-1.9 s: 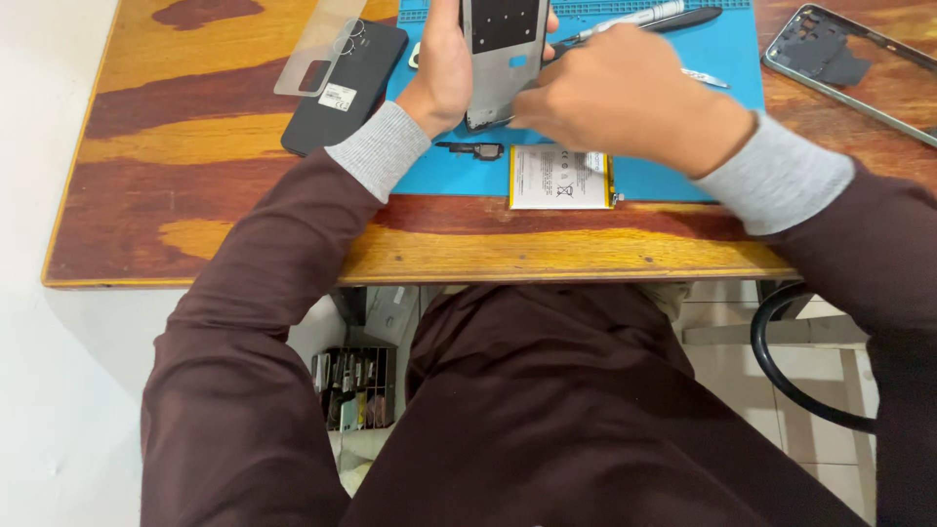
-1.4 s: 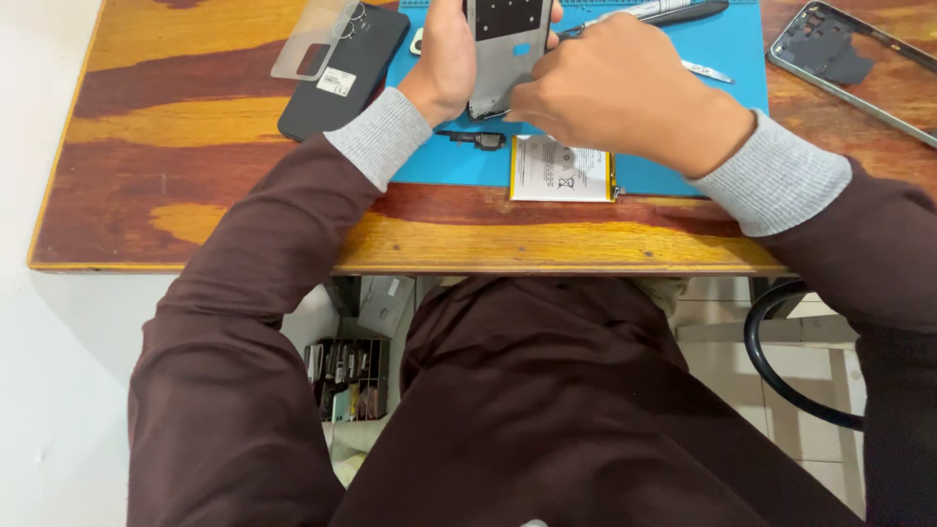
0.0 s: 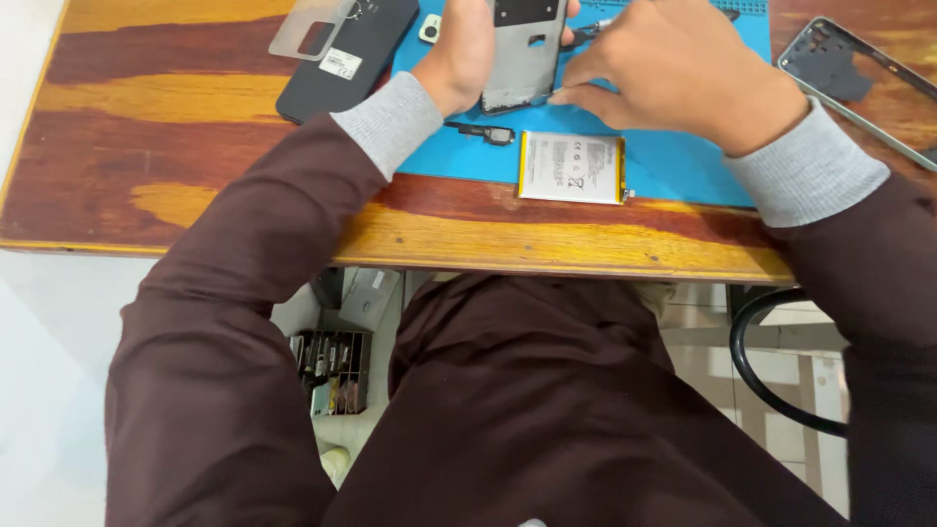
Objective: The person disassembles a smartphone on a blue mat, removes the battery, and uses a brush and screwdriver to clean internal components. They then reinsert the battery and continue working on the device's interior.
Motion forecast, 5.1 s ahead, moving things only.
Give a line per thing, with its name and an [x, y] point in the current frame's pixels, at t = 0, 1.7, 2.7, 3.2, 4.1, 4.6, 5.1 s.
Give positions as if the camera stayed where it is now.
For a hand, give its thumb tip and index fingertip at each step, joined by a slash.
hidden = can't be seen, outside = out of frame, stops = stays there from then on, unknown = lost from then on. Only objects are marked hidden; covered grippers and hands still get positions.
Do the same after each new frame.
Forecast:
smartphone chassis: [524, 32] [497, 52] [466, 63] [468, 66] [475, 58] [470, 57] [479, 59]
silver metal pry tool: [546, 100] hidden [650, 34] [646, 40] [655, 47] [670, 48] [687, 38]
left hand: outside/[564, 5] outside/[530, 48] outside/[516, 44] outside/[515, 49] [531, 20]/[512, 51] [525, 32]/[502, 47] [547, 53]/[523, 54]

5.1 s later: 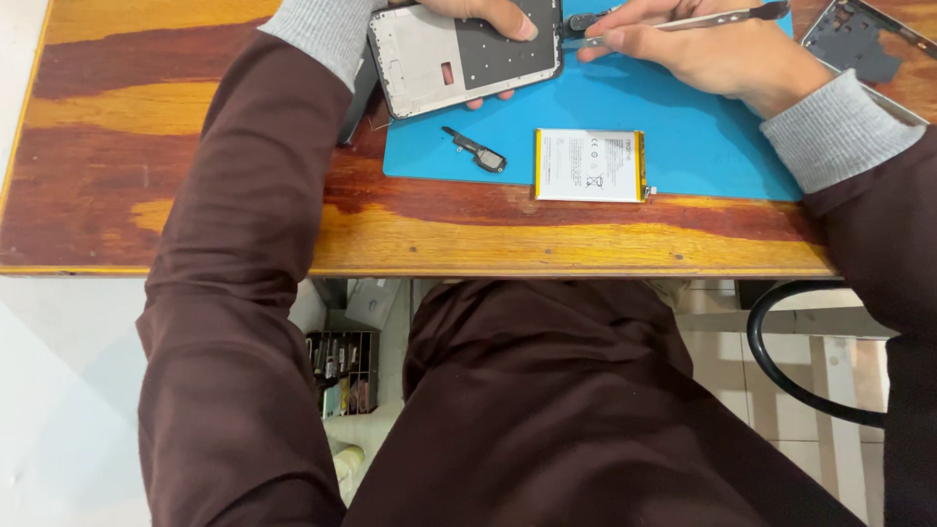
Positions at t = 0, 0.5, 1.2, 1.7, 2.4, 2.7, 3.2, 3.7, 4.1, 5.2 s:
smartphone chassis: [466, 51] [466, 53] [464, 53] [469, 50] [494, 63] [495, 76] [496, 88] [494, 60] [503, 80] [508, 73]
silver metal pry tool: [679, 25] [676, 23] [677, 25] [676, 26] [668, 31] [668, 19] [677, 2] [687, 41] [630, 57] [611, 45]
left hand: [536, 43]/[511, 45] [538, 44]/[513, 42] [537, 46]/[516, 40] [535, 42]/[515, 35] [534, 19]/[509, 18] [519, 23]/[506, 20] [550, 35]/[537, 19] [547, 35]/outside [546, 22]/[528, 16] [546, 27]/[521, 13]
right hand: [608, 39]/[589, 42] [611, 30]/[591, 36] [607, 32]/[588, 36] [609, 33]/[593, 33] [610, 40]/[601, 41] [603, 37]/[589, 50] [594, 27]/[585, 41] [701, 64]/[634, 25] [674, 68]/[600, 36] [626, 62]/[595, 27]

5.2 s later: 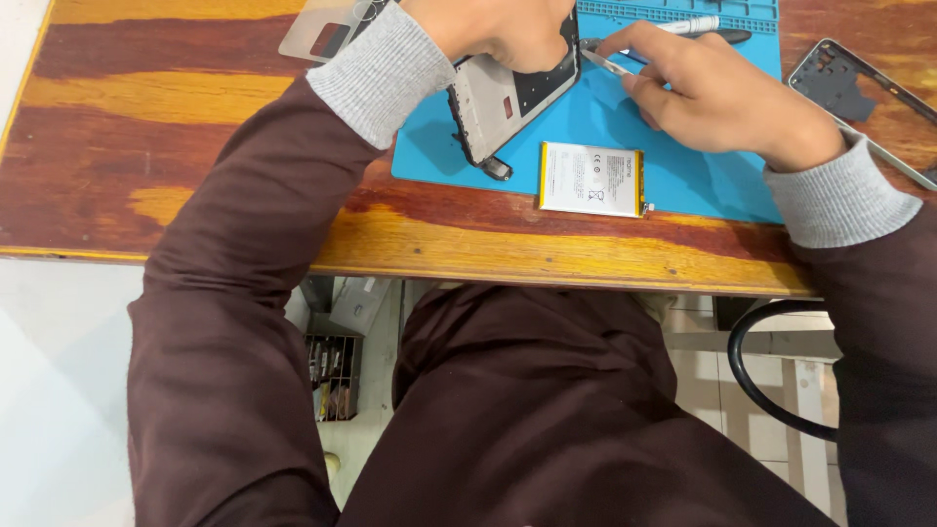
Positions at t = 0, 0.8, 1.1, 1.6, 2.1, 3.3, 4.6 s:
smartphone chassis: [515, 88] [518, 87] [519, 91] [507, 108] [502, 87] [504, 57] [502, 65]
silver metal pry tool: [618, 70] [618, 67] [595, 73] [588, 87] [600, 81] hidden [492, 115]
left hand: [556, 48]/[532, 33] [542, 40]/[526, 44] [545, 39]/[527, 39] [556, 52]/[544, 48] [577, 49]/[567, 35] [580, 45]/[583, 14] [570, 42]/[553, 34]
right hand: [631, 86]/[604, 52] [632, 84]/[603, 47] [633, 103]/[603, 68] [626, 112]/[597, 78] [631, 78]/[626, 70] [502, 117]/[497, 109] [519, 116]/[500, 101]

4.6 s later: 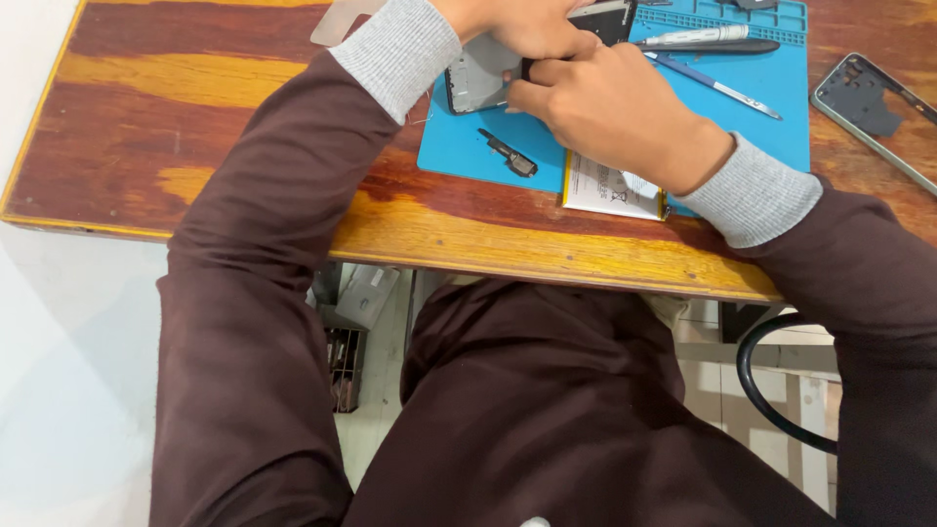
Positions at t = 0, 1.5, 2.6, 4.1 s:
smartphone chassis: [520, 62] [544, 13] [549, 23] [545, 16]
black cleaning brush: [697, 47] [697, 47] [697, 27] outside
left hand: [589, 39]/[573, 31] outside outside outside
right hand: [538, 111]/[520, 95] [746, 9]/[759, 3] [669, 50]/[667, 23] outside

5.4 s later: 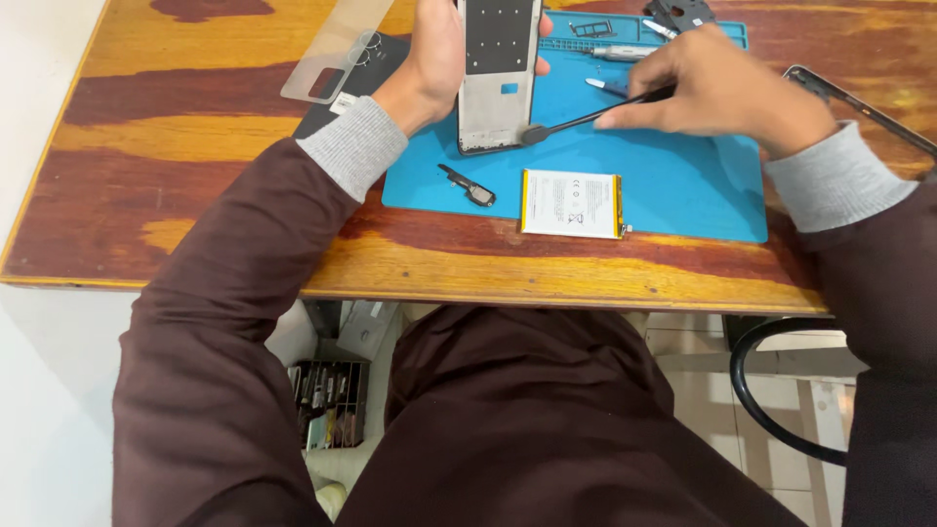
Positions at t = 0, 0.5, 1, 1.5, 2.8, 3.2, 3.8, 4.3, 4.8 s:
smartphone chassis: [498, 56] [499, 52] [501, 59] [506, 60] [510, 55] [513, 62] [520, 61] [475, 60] [481, 57]
black cleaning brush: [603, 113] [591, 112] [559, 86] [626, 1] [692, 6] [687, 11] [682, 18] [634, 59] [628, 72]
left hand: outside/[535, 12] outside outside outside outside outside/[564, 5] outside outside outside/[530, 10]
right hand: [603, 131]/[633, 110] [566, 131]/[605, 122] [555, 107]/[586, 90] [612, 31]/[618, 20] [650, 4]/[655, 12] unknown

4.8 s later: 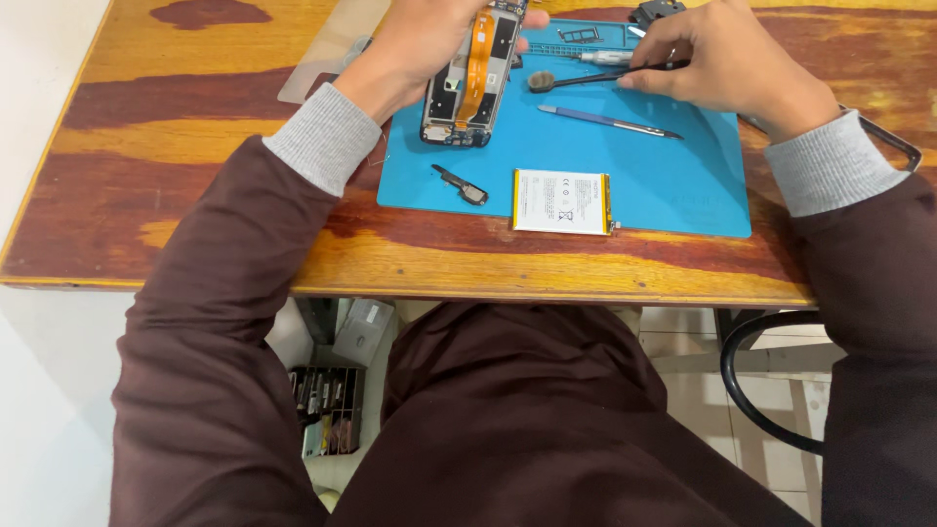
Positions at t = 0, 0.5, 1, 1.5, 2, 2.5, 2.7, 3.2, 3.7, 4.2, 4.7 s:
smartphone chassis: [473, 62] [475, 61] [474, 57] [476, 61] [463, 96] [453, 100] [452, 103] [456, 107] [459, 107] [458, 109] [460, 116]
black cleaning brush: [615, 75] [613, 79] [610, 56] [607, 27] [640, 64] [605, 75] stops
blue-handled precision knife: [611, 122] [611, 122] [611, 122] [611, 122] [611, 122] [608, 109] [608, 102] [622, 78] [619, 43] [575, 93] [567, 102]
left hand: outside/[519, 16] outside/[521, 5] outside/[521, 8] outside/[522, 11] [508, 5]/[524, 44] outside/[525, 75] outside/[529, 78] [510, 3]/[531, 83] [510, 5]/[532, 86] [516, 8]/[535, 89] [535, 17]/[541, 98]
right hand: [628, 88]/[637, 64] [628, 94]/[635, 68] [675, 9]/[668, 26] [629, 38]/[638, 30] [651, 72]/[665, 48] [625, 127]/[615, 101] [626, 119]/[617, 93] [627, 82]/[627, 78] [655, 45]/[621, 45] [591, 105]/[578, 93] [560, 109]/[558, 107]

